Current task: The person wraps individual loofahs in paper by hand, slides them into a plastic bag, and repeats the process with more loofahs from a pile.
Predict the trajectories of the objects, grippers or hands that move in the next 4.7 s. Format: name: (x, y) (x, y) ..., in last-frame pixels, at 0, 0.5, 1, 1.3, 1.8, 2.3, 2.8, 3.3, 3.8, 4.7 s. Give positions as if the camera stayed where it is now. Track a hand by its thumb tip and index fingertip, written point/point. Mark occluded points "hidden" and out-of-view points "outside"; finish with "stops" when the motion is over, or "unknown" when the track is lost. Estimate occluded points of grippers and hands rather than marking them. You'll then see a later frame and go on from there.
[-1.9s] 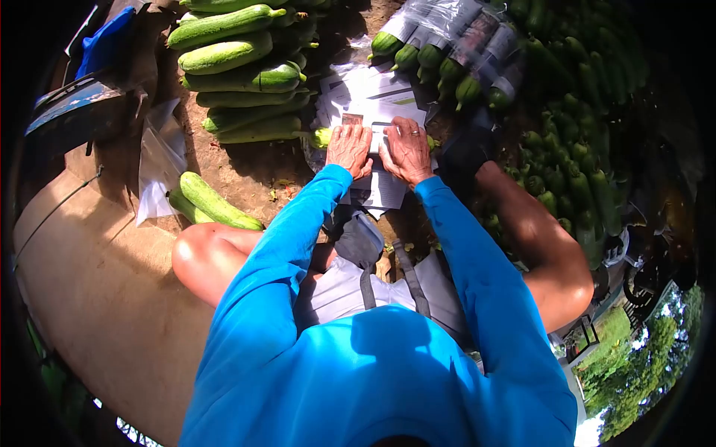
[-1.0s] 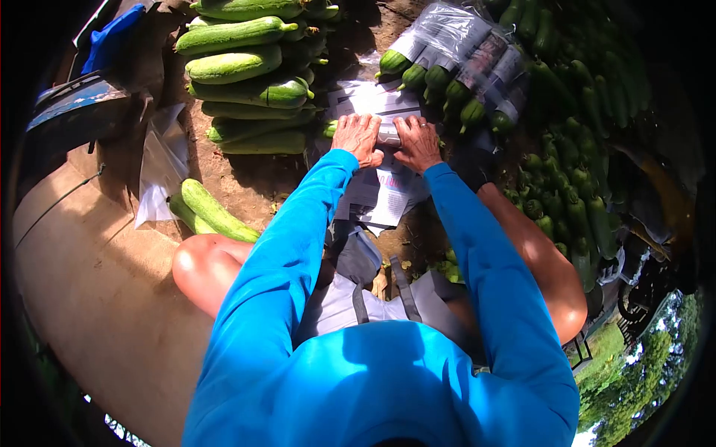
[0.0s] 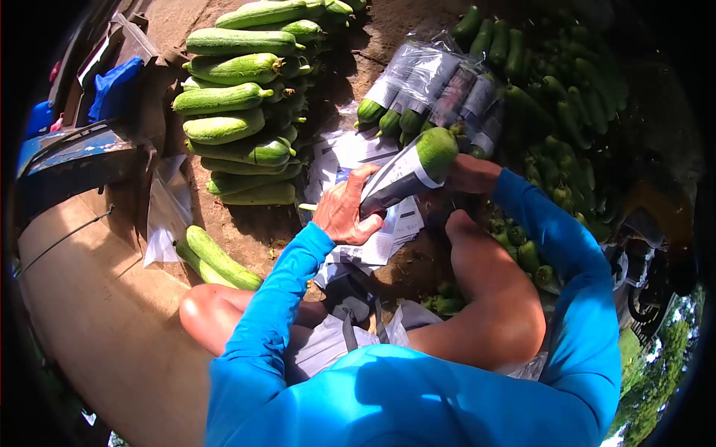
loofah wrapped in dark printed paper: (392, 182) (377, 138) (395, 105) (403, 92) (400, 94) (400, 96) (409, 87) (402, 96) stops
clear plastic bag of wrapped loofahs: (436, 92) (437, 87) (446, 87) (447, 86) (451, 86) (447, 93) (435, 105) stops
left hand: (378, 213)/(375, 164) (376, 159)/(366, 130) (390, 81)/(405, 90) (395, 73)/(407, 81) (393, 68)/(410, 77) (386, 76)/(392, 95) (385, 85)/(379, 85) (350, 106)/(350, 109) (360, 107)/(351, 107) (360, 109)/(351, 108)
right hand: (420, 158)/(411, 182) (409, 86)/(417, 79) (400, 83)/(404, 75) (405, 76)/(411, 70) (404, 77)/(407, 70) (395, 76)/(404, 64) (397, 78)/(401, 68) (387, 15)/(396, 14) outside outside

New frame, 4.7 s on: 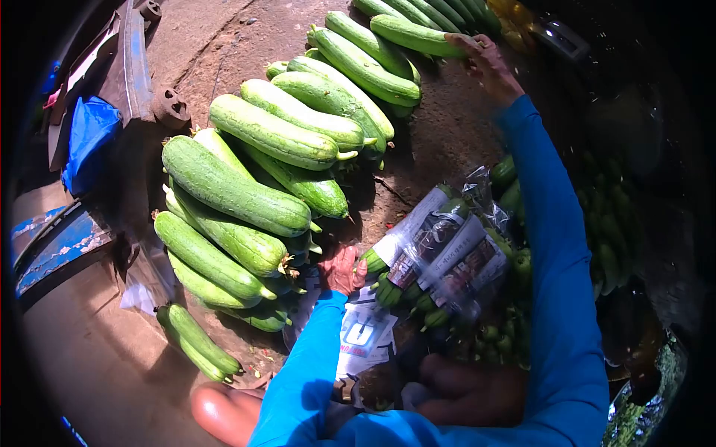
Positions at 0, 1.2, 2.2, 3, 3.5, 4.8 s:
light green loofah: (420, 37) (330, 337) (293, 336) (309, 336) (337, 338) (335, 340)
white and maroon printed paper sheet: (360, 339) (360, 339) (360, 339) (359, 355) (362, 362) (360, 363)
left hand: (365, 259)/(356, 252) (302, 361)/(325, 345) (308, 374)/(307, 360) (333, 378)/(316, 354) (344, 374)/(346, 350) (340, 374)/(354, 360)
right hand: (450, 35)/(460, 43) (326, 412)/(340, 391) (335, 366)/(340, 348) (342, 375)/(338, 367) (337, 385)/(337, 379) (355, 352)/(361, 347)

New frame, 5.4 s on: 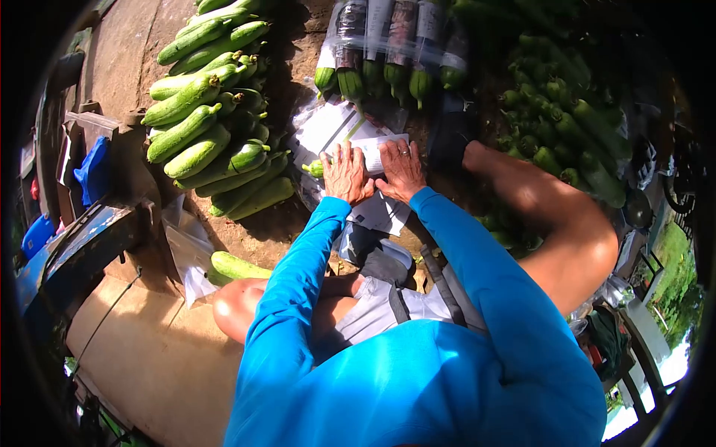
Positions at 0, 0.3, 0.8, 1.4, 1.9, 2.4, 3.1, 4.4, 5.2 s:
light green loofah: (360, 162) (360, 155) (385, 182) (375, 134) (391, 111) (421, 80) (437, 53) (451, 28) (442, 8)
white and maroon printed paper sheet: (373, 155) (368, 155) (397, 175) (373, 137) (389, 115) (419, 85) (434, 58) (452, 21) (441, 1)
left hand: (368, 181)/(357, 148) (373, 187)/(368, 148) (375, 195)/(363, 141) (376, 163)/(353, 133) (391, 152)/(373, 127) (412, 117)/(401, 97) (428, 70)/(422, 70) (450, 33)/(439, 42) (380, 62)/(377, 35)
right hand: (382, 177)/(382, 144) (382, 160)/(378, 128) (391, 146)/(374, 161) (433, 65)/(435, 44) (443, 60)/(448, 56) (437, 52)/(450, 58) (440, 59)/(447, 55) (462, 56)/(461, 36) (426, 51)/(434, 26)

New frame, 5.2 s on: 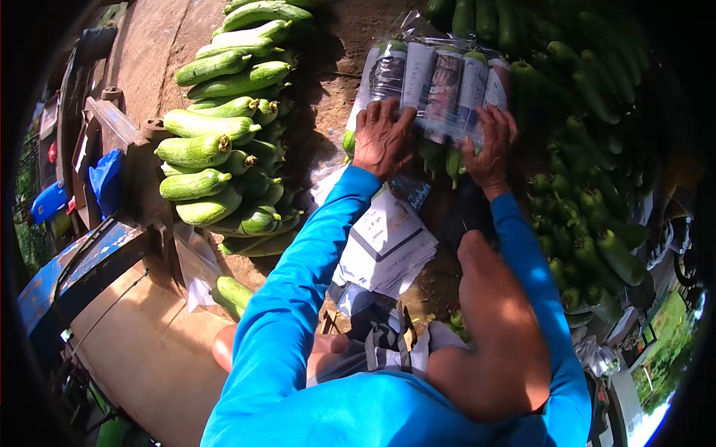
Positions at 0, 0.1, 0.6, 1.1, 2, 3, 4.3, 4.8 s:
loofah wrapped in dark printed paper: (385, 95) (385, 95) (385, 95) (385, 95) (387, 113) (295, 99) (351, 136) (351, 136)
light green loofah: (496, 106) (496, 106) (496, 106) (496, 106) (492, 113) (495, 123) (462, 137) (462, 137)
white and maroon printed paper sheet: (496, 95) (496, 95) (496, 95) (496, 95) (494, 106) hidden (463, 130) (463, 130)
clear plastic bag of wrapped loofahs: (433, 92) (432, 90) (435, 94) (434, 100) (435, 98) (407, 111) (401, 141) (399, 135)
left hand: (410, 140)/(412, 109) (405, 143)/(409, 112) (380, 115)/(373, 99) (373, 148)/(371, 126) (350, 108)/(352, 123) (216, 25)/(219, 52) (383, 226)/(376, 196) (364, 210)/(360, 173)
right hand: (463, 134)/(479, 106) (465, 136)/(478, 106) (472, 133)/(479, 126) (498, 147)/(505, 143) (514, 150)/(511, 149) (591, 106)/(564, 107) (454, 198)/(467, 176) (463, 194)/(444, 163)

